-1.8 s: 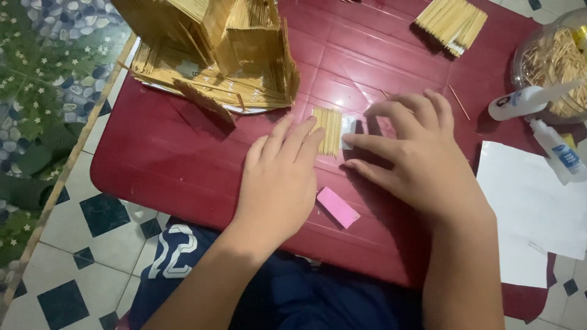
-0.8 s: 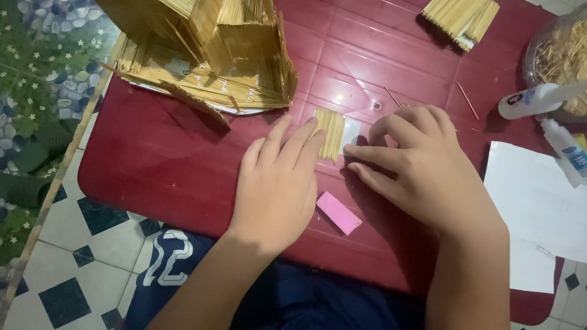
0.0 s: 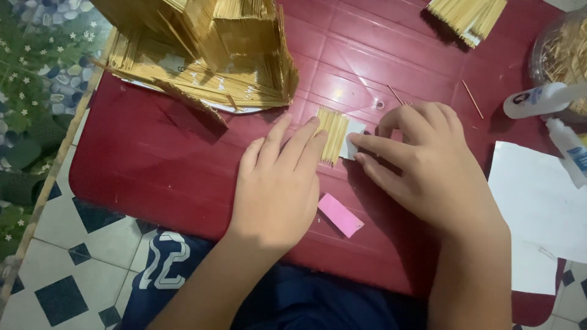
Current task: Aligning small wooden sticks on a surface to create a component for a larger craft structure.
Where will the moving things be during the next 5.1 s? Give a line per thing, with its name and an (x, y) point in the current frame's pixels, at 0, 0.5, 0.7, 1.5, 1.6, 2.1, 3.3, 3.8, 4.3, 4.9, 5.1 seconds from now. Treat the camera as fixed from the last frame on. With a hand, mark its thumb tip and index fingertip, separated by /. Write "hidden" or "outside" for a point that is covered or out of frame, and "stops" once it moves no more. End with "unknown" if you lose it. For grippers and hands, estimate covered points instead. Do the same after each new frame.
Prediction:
wooden toothpick: hidden (342, 150) (342, 150) (341, 151) (342, 144) (343, 138) stops
right hand: (362, 155)/(356, 138) (360, 156)/(349, 140) (365, 152)/(352, 137) (348, 149)/(348, 140) (342, 144)/(342, 135) (344, 142)/(360, 140) (333, 163)/(361, 139) (334, 162)/(353, 140) (336, 149)/(354, 142) (340, 151)/(345, 140) (341, 156)/(342, 143)

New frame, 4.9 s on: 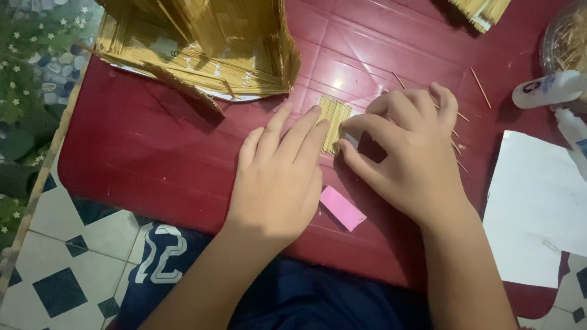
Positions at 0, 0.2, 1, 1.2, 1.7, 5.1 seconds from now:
left hand: (312, 161)/(328, 121) (314, 161)/(328, 121) (310, 161)/(327, 121) (309, 163)/(328, 121) (307, 164)/(327, 124) (315, 173)/(335, 165)
right hand: (342, 142)/(347, 129) (344, 146)/(344, 133) (371, 132)/(346, 131) (368, 137)/(341, 135) (457, 116)/(435, 98) unknown

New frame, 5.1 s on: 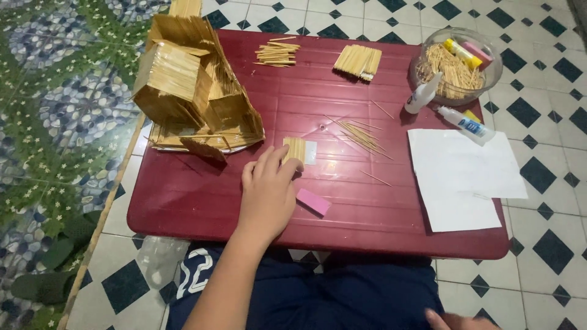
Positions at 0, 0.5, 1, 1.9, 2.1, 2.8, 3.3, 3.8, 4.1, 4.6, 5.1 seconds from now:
wooden toothpick: (376, 178) (374, 177) (372, 177) (346, 183) (342, 178) (312, 172) stops
left hand: (289, 183)/(300, 175) (292, 183)/(301, 177) (291, 183)/(303, 174) (287, 185)/(302, 172) (284, 185)/(302, 172) (284, 186)/(293, 162) stops

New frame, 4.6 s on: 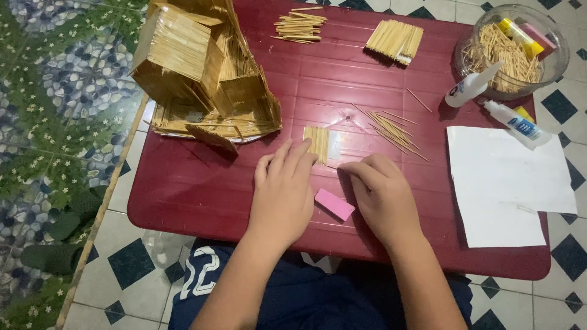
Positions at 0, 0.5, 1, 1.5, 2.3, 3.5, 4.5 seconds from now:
wooden toothpick: (332, 167) (331, 167) (340, 163) (328, 147) stops
right hand: (355, 174)/(343, 170) (355, 175)/(342, 169) (356, 171)/(347, 166) (334, 158)/(336, 138) (329, 165)/(325, 149) (335, 153)/(331, 127) (328, 153)/(331, 128)

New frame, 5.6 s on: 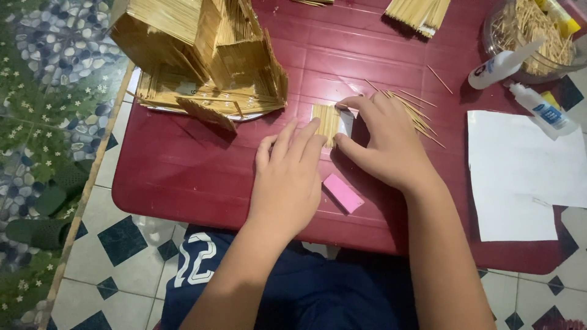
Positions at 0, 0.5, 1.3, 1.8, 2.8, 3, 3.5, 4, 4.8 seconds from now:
wooden toothpick: (337, 126) (337, 127) (339, 128) (338, 128) (337, 127) (337, 127) (337, 127) (350, 103) (291, 118)
left hand: (312, 166)/(323, 143) (312, 167)/(323, 143) (312, 166)/(323, 142) (312, 167)/(323, 143) (312, 167)/(323, 142) (312, 167)/(323, 143) (312, 169)/(324, 143) (310, 160)/(325, 138) (295, 135)/(302, 129)
right hand: (336, 139)/(340, 105) (339, 158)/(344, 104) (335, 156)/(349, 110) (331, 154)/(345, 111) (334, 153)/(342, 108) (335, 152)/(342, 108) (333, 147)/(343, 109) (384, 113)/(363, 99) (345, 209)/(343, 185)

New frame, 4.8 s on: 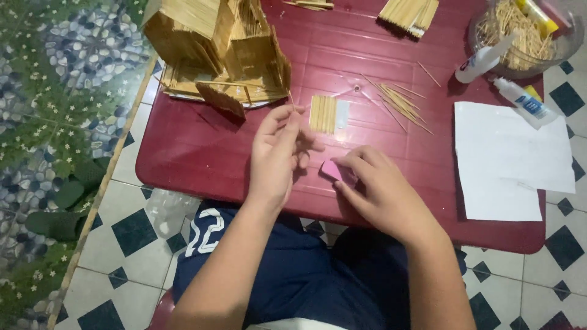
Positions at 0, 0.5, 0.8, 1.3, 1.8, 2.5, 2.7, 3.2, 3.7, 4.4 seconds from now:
pink sanding block: (336, 171) (342, 134) (338, 129) (378, 110) (352, 120) (382, 108) (380, 111) (390, 110) (366, 121) (366, 128)
wooden toothpick: (292, 99) (309, 113) (318, 121) (334, 133) (340, 131) (345, 130) (345, 128) (350, 135) (358, 144) (365, 141)
left hand: (295, 113)/(302, 110) (335, 151)/(346, 140) (334, 156)/(344, 140) (330, 145)/(344, 133) (334, 142)/(346, 133) (337, 145)/(348, 139) (336, 144)/(349, 138) (344, 149)/(354, 142) (354, 157)/(363, 151) (355, 158)/(366, 151)
right hand: (339, 183)/(338, 162) (354, 148)/(365, 121) (357, 143)/(364, 118) (378, 131)/(387, 108) (365, 136)/(373, 113) (384, 130)/(397, 108) (388, 129)/(402, 107) (414, 120)/(402, 114) (386, 126)/(378, 121) (388, 128)/(377, 127)

